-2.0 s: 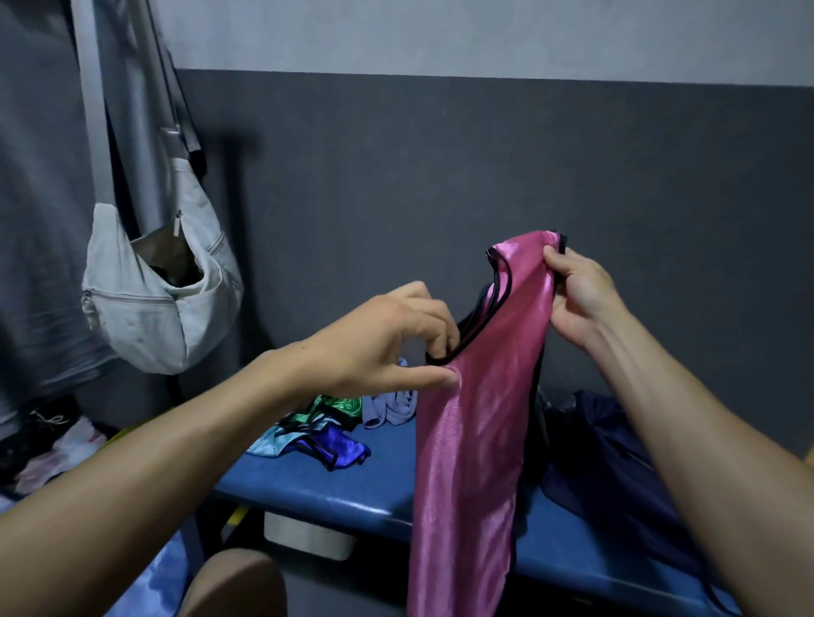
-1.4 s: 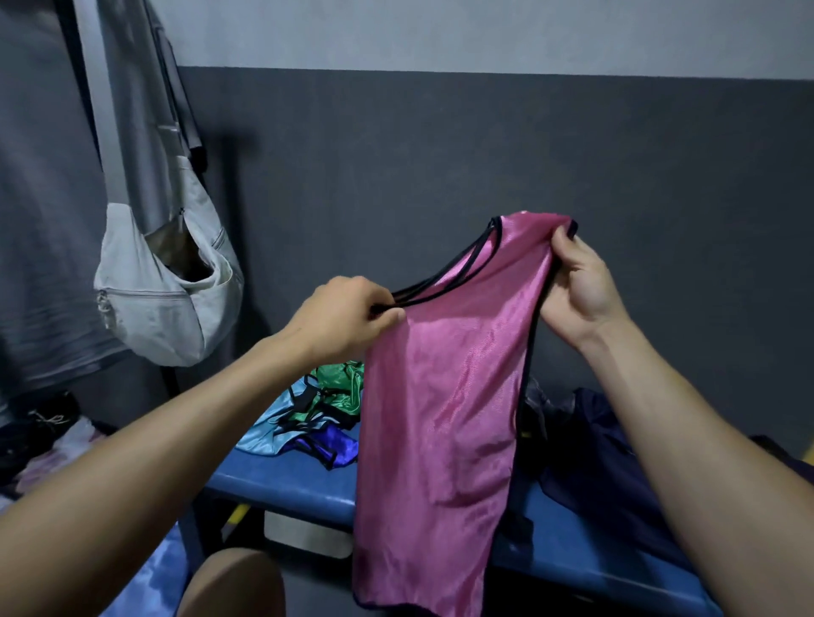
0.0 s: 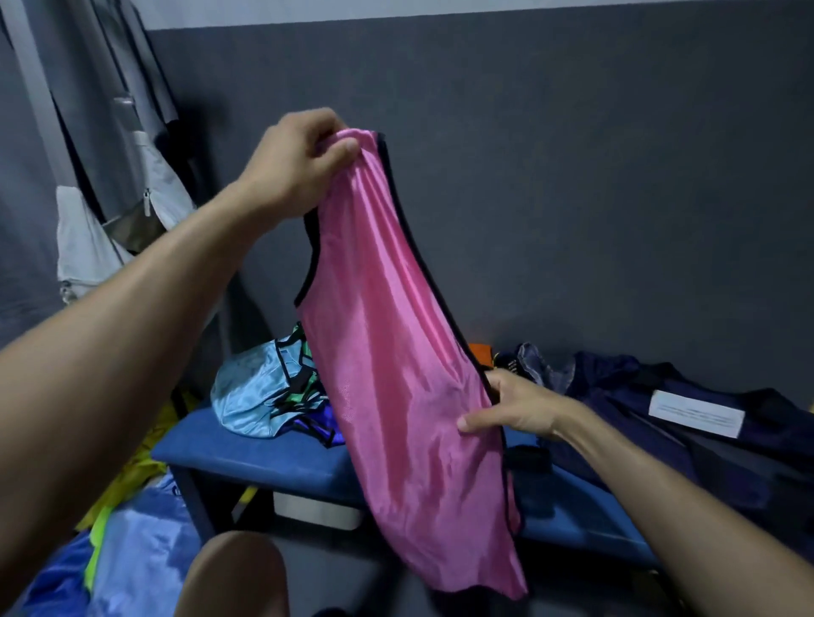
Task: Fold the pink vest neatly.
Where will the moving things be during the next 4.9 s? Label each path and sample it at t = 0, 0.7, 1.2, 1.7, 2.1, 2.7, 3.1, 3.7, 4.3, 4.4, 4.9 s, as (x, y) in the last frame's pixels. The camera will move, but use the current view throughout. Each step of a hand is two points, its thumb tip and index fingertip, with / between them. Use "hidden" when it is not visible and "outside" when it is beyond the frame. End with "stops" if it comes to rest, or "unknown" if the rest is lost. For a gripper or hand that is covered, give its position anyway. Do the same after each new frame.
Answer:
pink vest with black trim: (407, 388) (434, 322) (382, 406) (392, 417) (383, 403) (379, 403) (381, 407) stops
left hand: (355, 143)/(344, 155) (246, 248)/(252, 246) (226, 398)/(235, 394) (391, 409)/(405, 402) (428, 461)/(441, 449) (435, 439)/(453, 426) (477, 477)/(481, 472) (485, 514)/(476, 492) (489, 418)/(477, 414) (484, 395)/(472, 395) (474, 365)/(466, 363)
right hand: (461, 426)/(451, 406) (511, 315)/(517, 307) (436, 480)/(436, 447) (485, 471)/(480, 446) (513, 443)/(520, 452) (499, 456)/(501, 451) (496, 484)/(492, 479) (494, 507)/(494, 500) (512, 450)/(524, 447) (513, 443)/(529, 443) (514, 439)/(518, 453)

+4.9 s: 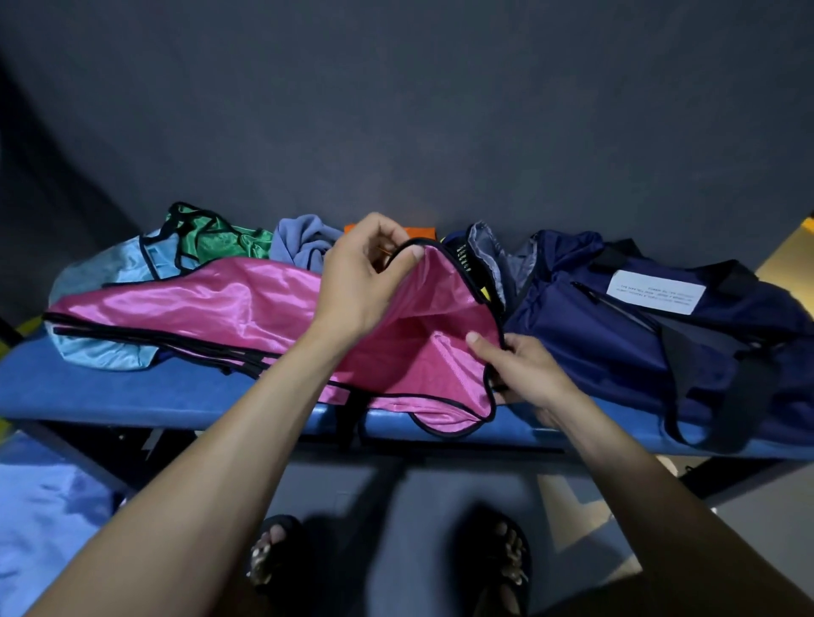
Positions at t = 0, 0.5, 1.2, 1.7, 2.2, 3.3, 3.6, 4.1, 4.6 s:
pink vest with black trim: (293, 321) (333, 342) (286, 327) (293, 334) (294, 334) (290, 309) (292, 309) (338, 332) (326, 325)
left hand: (416, 249)/(405, 248) (356, 219)/(348, 220) (408, 298)/(423, 309) (486, 396)/(470, 387) (473, 403)/(462, 392) (455, 239)/(474, 217) (454, 262)/(476, 231) (455, 246)/(471, 225) (453, 235)/(470, 214)
right hand: (467, 340)/(470, 355) (497, 365)/(496, 365) (495, 382)/(500, 341) (486, 355)/(494, 327) (486, 366)/(490, 347) (510, 409)/(497, 407) (511, 398)/(511, 410) (469, 340)/(491, 322) (461, 324)/(474, 327)

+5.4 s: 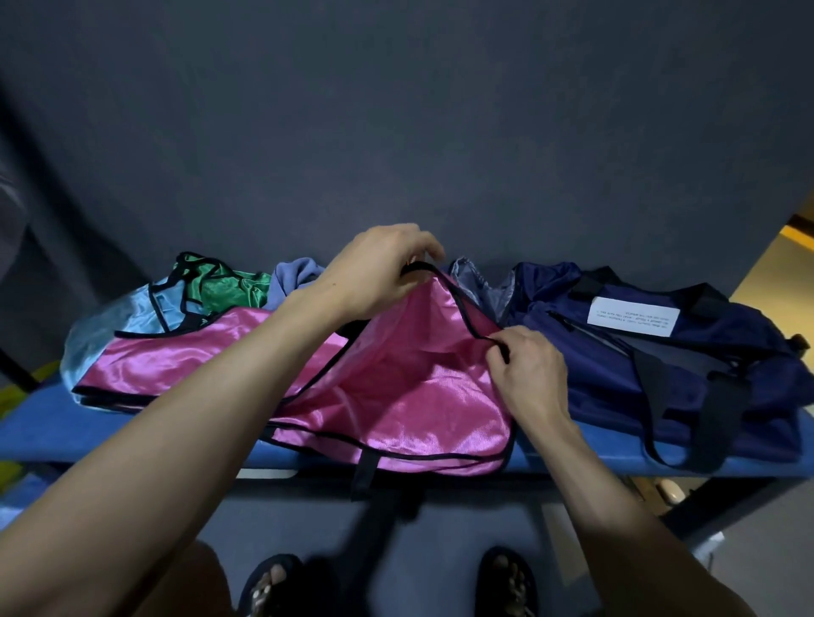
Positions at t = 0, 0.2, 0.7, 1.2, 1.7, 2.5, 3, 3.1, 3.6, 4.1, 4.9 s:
pink vest with black trim: (324, 363) (263, 355) (312, 383) (310, 387) (307, 386) (283, 390) (286, 392) stops
left hand: (425, 271)/(438, 259) (416, 320)/(428, 314) (431, 433)/(435, 424) (433, 445)/(436, 434) (428, 442)/(429, 432) (444, 421)/(440, 398) (467, 475)/(444, 414) (462, 458)/(443, 419) (459, 423)/(449, 426) (433, 378)/(448, 383) (445, 391)/(451, 361)
right hand: (499, 348)/(493, 344) (522, 352)/(508, 340) (537, 375)/(526, 366) (496, 508)/(508, 480) (489, 467)/(477, 458) (481, 445)/(474, 440) (472, 401)/(478, 428) (473, 400)/(475, 424) (470, 412)/(462, 422) (463, 421)/(458, 411) (452, 397)/(452, 391)

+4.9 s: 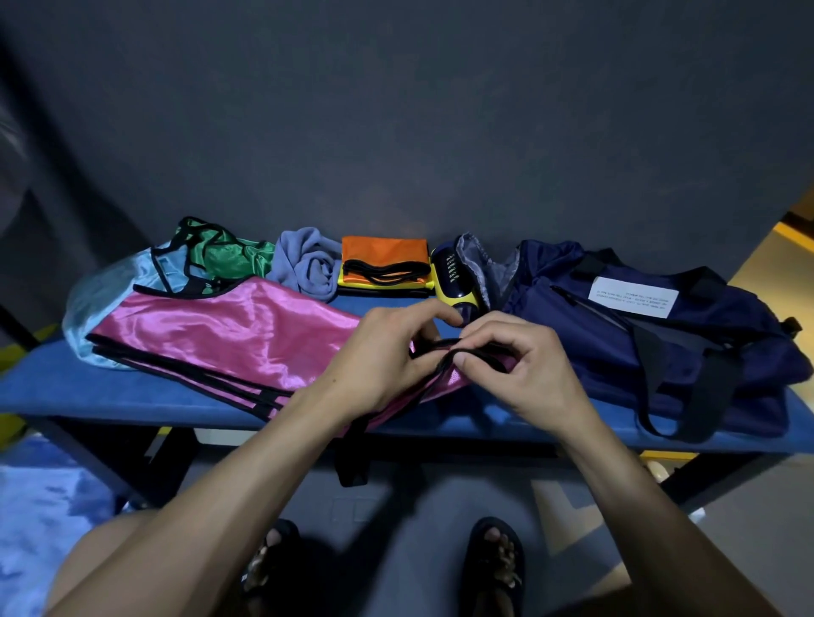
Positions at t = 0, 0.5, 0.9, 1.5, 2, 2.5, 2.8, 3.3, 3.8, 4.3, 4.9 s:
pink vest with black trim: (299, 346) (296, 343) (296, 341) (292, 348) (293, 350) (281, 346) (282, 346) (283, 351) (282, 353) (289, 359) (262, 350)
left hand: (451, 352)/(458, 323) (436, 345)/(428, 342) (444, 352)/(440, 348) (446, 353)/(435, 316) (425, 345)/(435, 298) (415, 349)/(430, 315) (426, 363)/(417, 349) (423, 372)/(417, 372) (421, 370)/(410, 374) (440, 371)/(442, 307) (403, 359)/(401, 354)
right hand: (458, 357)/(458, 352) (464, 344)/(462, 332) (470, 332)/(472, 321) (461, 319)/(449, 309) (458, 315)/(458, 315) (473, 337)/(469, 328) (474, 335)/(472, 323) (476, 333)/(474, 322) (477, 339)/(473, 327) (468, 349)/(463, 340) (510, 371)/(493, 361)

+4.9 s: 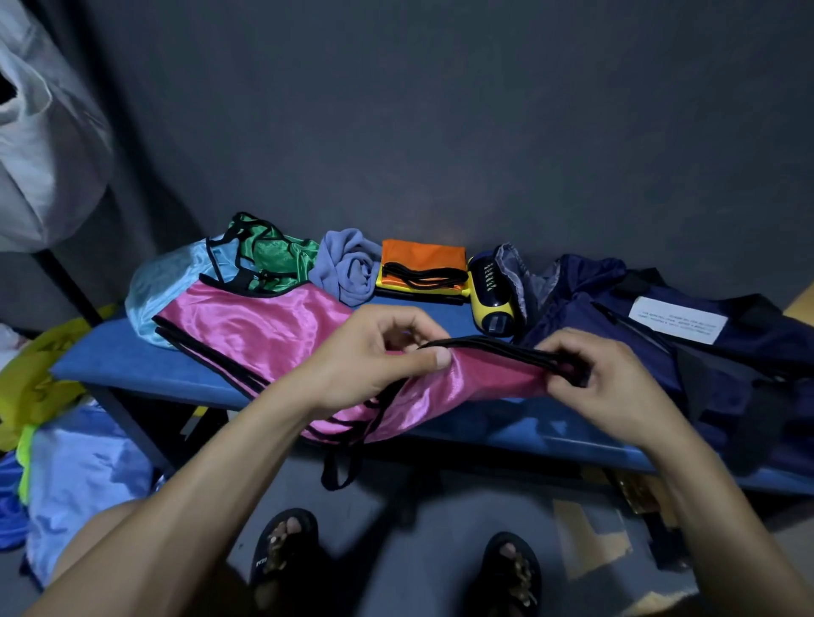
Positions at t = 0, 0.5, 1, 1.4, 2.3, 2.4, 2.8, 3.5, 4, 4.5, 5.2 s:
pink vest with black trim: (312, 341) (305, 348) (310, 335) (278, 346) (273, 338) (275, 337) (275, 333) (325, 332) (355, 336) stops
left hand: (446, 361)/(444, 355) (410, 380)/(401, 374) (260, 313)/(230, 318) (181, 329)/(160, 332) (175, 353)/(149, 358) (173, 351)/(142, 358) (180, 318)/(163, 303) (289, 265)/(283, 233) (331, 258)/(304, 244) (310, 259)/(301, 265) (312, 260)/(300, 258)
right hand: (548, 382)/(532, 371) (510, 274)/(510, 274) (303, 231)/(308, 234) (229, 249)/(233, 249) (217, 406)/(195, 358) (224, 404)/(204, 360) (196, 373)/(213, 329) (327, 277)/(334, 284) (353, 270)/(358, 284) (359, 270)/(346, 282) (350, 275)/(327, 273)

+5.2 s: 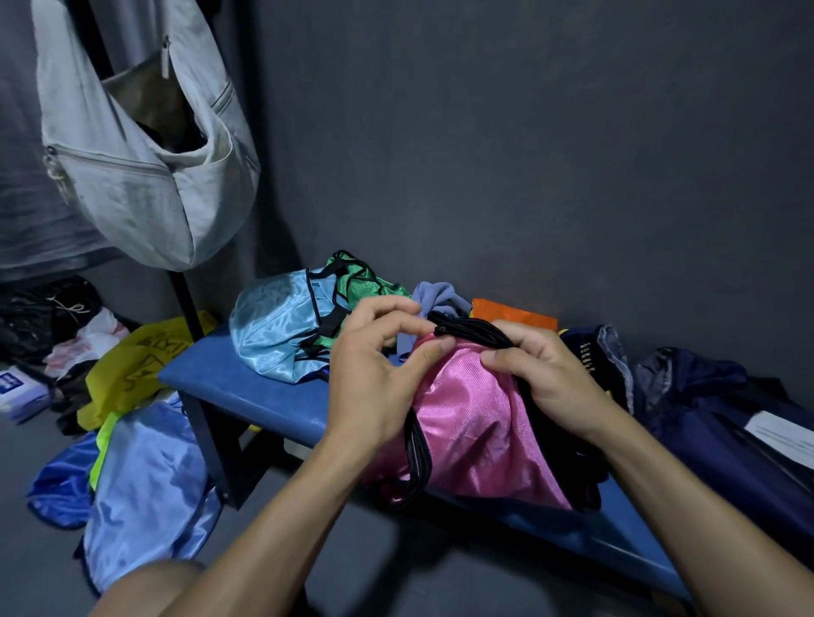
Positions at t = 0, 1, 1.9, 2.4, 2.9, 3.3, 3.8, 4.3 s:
pink vest with black trim: (481, 426) (468, 453) (471, 459) (472, 462) (473, 468) (485, 450) (469, 469) (437, 446)
left hand: (451, 337)/(439, 333) (458, 367)/(461, 360) (471, 376)/(469, 361) (475, 382)/(463, 361) (478, 390)/(469, 379) (521, 356)/(508, 344) (529, 358)/(508, 336) (386, 329)/(390, 326)
right hand: (482, 355)/(458, 349) (470, 369)/(460, 359) (485, 353)/(490, 386) (478, 374)/(471, 380) (490, 367)/(456, 366) (598, 458)/(584, 435) (503, 520)/(512, 454) (513, 488)/(516, 463)

